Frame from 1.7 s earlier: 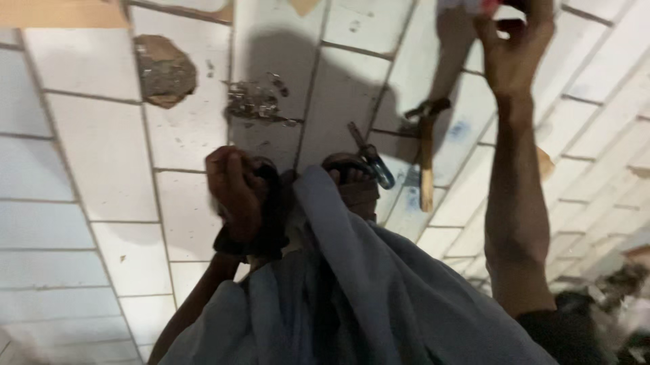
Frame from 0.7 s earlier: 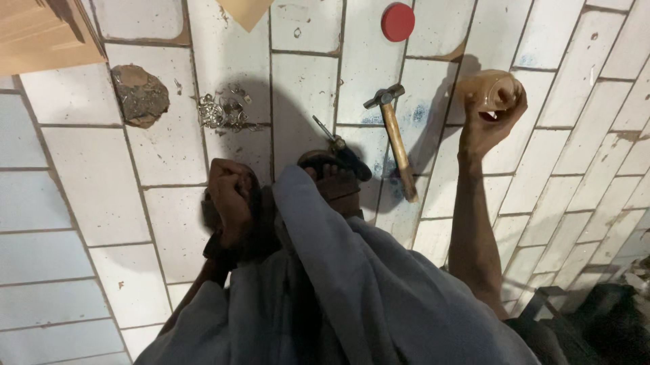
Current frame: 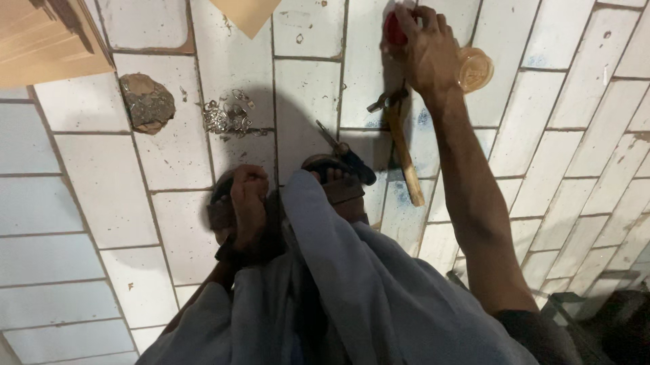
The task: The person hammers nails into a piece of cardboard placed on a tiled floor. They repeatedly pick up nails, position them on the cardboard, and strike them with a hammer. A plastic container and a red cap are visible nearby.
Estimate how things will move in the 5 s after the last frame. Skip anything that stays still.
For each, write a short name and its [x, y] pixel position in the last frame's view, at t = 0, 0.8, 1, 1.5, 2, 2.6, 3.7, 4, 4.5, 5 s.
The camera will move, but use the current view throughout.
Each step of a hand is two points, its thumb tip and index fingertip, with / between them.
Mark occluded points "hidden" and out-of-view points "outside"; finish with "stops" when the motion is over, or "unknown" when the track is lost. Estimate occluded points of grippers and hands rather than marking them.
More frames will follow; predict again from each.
red plastic cap: [394, 28] [394, 55] stops
translucent orange plastic jar: [473, 69] [473, 69] [461, 71] [436, 40] [430, 43] [428, 44] [468, 44] stops
tan cardboard sheet: [247, 14] [247, 14] [247, 14] [247, 14] [247, 14] [247, 14] [247, 14] [247, 14] outside outside
left hand: [258, 181]/[263, 175] [259, 182]/[265, 178] [263, 181]/[268, 177] [259, 182]/[266, 178] [258, 182]/[267, 179] [261, 181]/[267, 178] [262, 179]/[269, 177] [266, 178]/[271, 174] [230, 171]/[230, 166] [77, 47]/outside
right hand: [399, 41]/[410, 6] [444, 111]/[511, 100] [435, 88]/[496, 58] [432, 62]/[440, 30] [426, 53]/[422, 38] [421, 57]/[421, 38] [396, 82]/[425, 48] [316, 37]/outside outside outside

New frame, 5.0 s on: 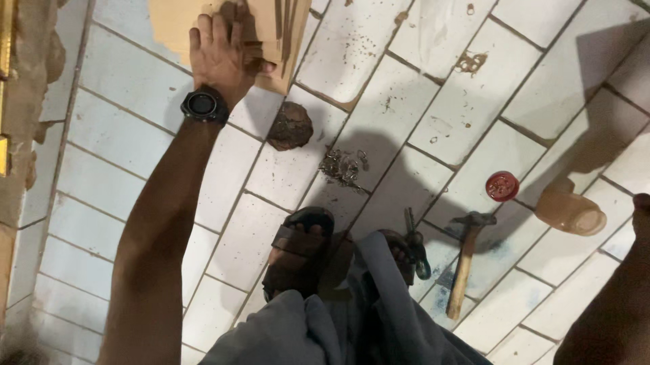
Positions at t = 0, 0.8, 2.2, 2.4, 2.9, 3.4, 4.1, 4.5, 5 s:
tan cardboard sheet: [495, 110] [619, 182] stops
tan cardboard sheet: [218, 30] [429, 127] [401, 136] [401, 136] [401, 136] [401, 136] [401, 136] [393, 134] [396, 155]
small metal hanger with fastener: hidden hidden hidden hidden [402, 232] [407, 235] [481, 149] [461, 145] [427, 155]
left hand: [264, 63]/[238, 9] [356, 112]/[374, 110] [369, 225]/[373, 220] [378, 221]/[382, 216] [394, 234]/[400, 219] [398, 241]/[406, 227] [347, 123]/[315, 93] [363, 123]/[356, 109] [381, 156]/[370, 138]
right hand: [627, 174]/[616, 184] [449, 205]/[461, 190] [525, 193]/[522, 192] [488, 214]/[488, 213] [408, 237]/[412, 233] [404, 235]/[412, 235] [487, 139]/[486, 142] [468, 138]/[467, 139] [433, 150]/[433, 151]

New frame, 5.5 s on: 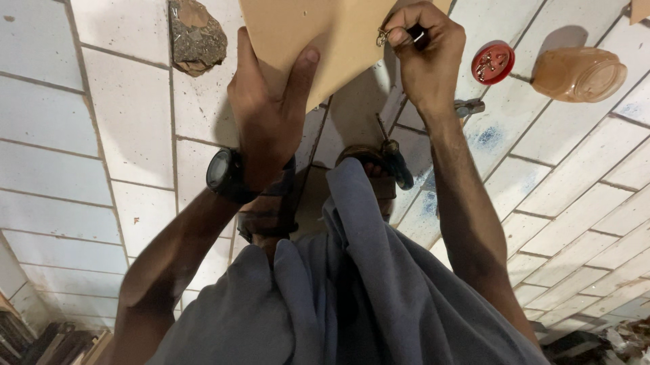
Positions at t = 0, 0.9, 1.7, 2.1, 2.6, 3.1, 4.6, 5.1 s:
wooden-handled hammer: [468, 107] [468, 107] [468, 107] [453, 145] [414, 80] [413, 72] [448, 125] [448, 125]
dark-handled screwdriver: [394, 155] [394, 155] [394, 155] [394, 155] [394, 155] [394, 155] [361, 78] [360, 80]
tan cardboard sheet: [320, 43] [374, 26] [378, 32] [368, 26] [367, 24] [368, 15] [365, 26] [364, 27]
small metal hanger with fastener: [383, 38] [405, 16] hidden hidden hidden hidden hidden hidden
left hand: [308, 57]/[281, 29] [361, 57]/outside [365, 28]/[364, 23] [353, 23]/[353, 18] [353, 23]/[346, 11] [360, 17]/[362, 10] [352, 30]/[353, 28] [352, 29]/[354, 26]
right hand: [388, 23]/[389, 28] [382, 37]/[405, 6] [389, 46]/[376, 76] [435, 150]/[465, 146] [419, 112]/[431, 97] [417, 97]/[425, 83] [354, 88]/[364, 57] [351, 85]/[366, 55]

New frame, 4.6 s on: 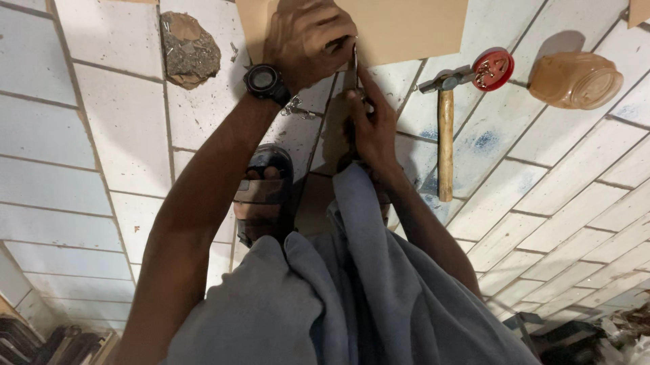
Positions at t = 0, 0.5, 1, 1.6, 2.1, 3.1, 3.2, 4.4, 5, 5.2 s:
wooden-handled hammer: [446, 132] [446, 132] [446, 132] [446, 132] [446, 132] [446, 132] [446, 132] [422, 81] [391, 73] [416, 67]
dark-handled screwdriver: [356, 91] [357, 91] [358, 91] [358, 85] [357, 87] [362, 47] [364, 47] [370, 137] stops
tan cardboard sheet: [361, 28] [359, 30] [356, 20] [353, 23] [354, 25] [353, 20] [353, 21] [339, 31] outside [339, 0]
left hand: [347, 34]/[349, 32] [348, 33]/[349, 30] [350, 27]/[352, 23] [349, 27]/[348, 25] [352, 25]/[352, 22] [348, 19]/[343, 21] [343, 18]/[341, 12] outside outside outside
right hand: [350, 93]/[360, 61] [348, 89]/[362, 58] [354, 82]/[359, 52] [347, 83]/[362, 51] [351, 83]/[362, 53] [378, 85]/[366, 37] [374, 85]/[367, 39] [412, 124]/[423, 106] [406, 120]/[414, 106] [415, 118]/[425, 107]

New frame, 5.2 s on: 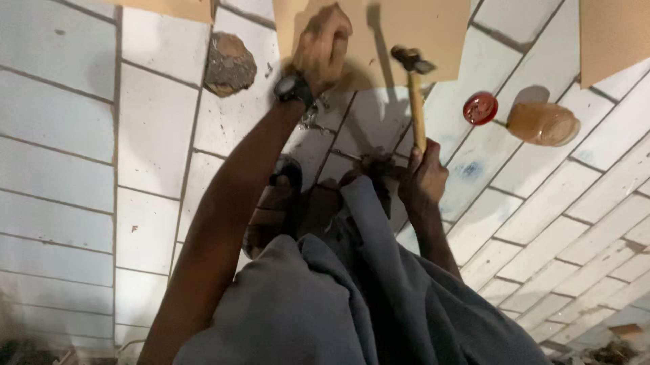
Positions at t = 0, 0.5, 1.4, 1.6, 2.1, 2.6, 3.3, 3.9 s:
wooden-handled hammer: [416, 105] [397, 109] [412, 154] stops
tan cardboard sheet: [372, 43] [371, 28] [382, 83] stops
small metal hanger with fastener: hidden hidden hidden hidden hidden [349, 137] [367, 147] [368, 154]
left hand: [337, 28]/[342, 31] [340, 27]/[346, 27] [310, 116]/[315, 108] [310, 120]/[314, 113] [312, 122]/[304, 120] [348, 135]/[345, 121] [360, 152]/[359, 133] [361, 158]/[359, 150]
right hand: [412, 149]/[420, 140] [404, 145]/[414, 140] [457, 140]/[462, 132] [480, 101]/[482, 90] [507, 104]/[498, 100] [377, 146]/[377, 141] [369, 157]/[375, 152] [372, 157]/[378, 155]

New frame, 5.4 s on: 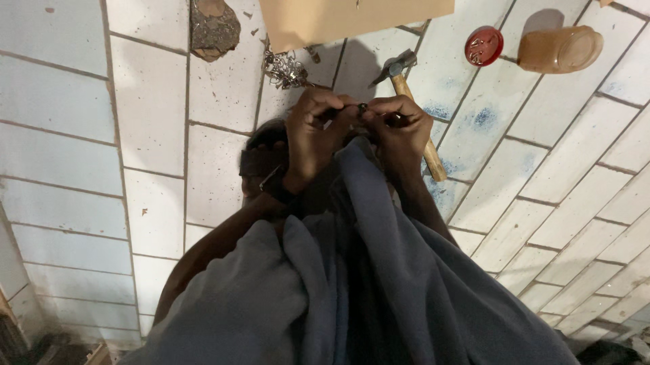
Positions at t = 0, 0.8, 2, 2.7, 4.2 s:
tan cardboard sheet: [354, 17] [354, 17] [354, 17] [354, 17] [324, 25]
small metal hanger with fastener: [362, 107] [362, 110] [366, 108] [445, 38] hidden
left hand: [353, 111]/[340, 103] [353, 115]/[340, 108] [356, 113]/[339, 109] [321, 56]/[300, 25] [287, 60]/[302, 28]
right hand: [367, 112]/[374, 110] [363, 118]/[366, 109] [373, 114]/[374, 103] [443, 38]/[447, 34] [346, 113]/[338, 100]

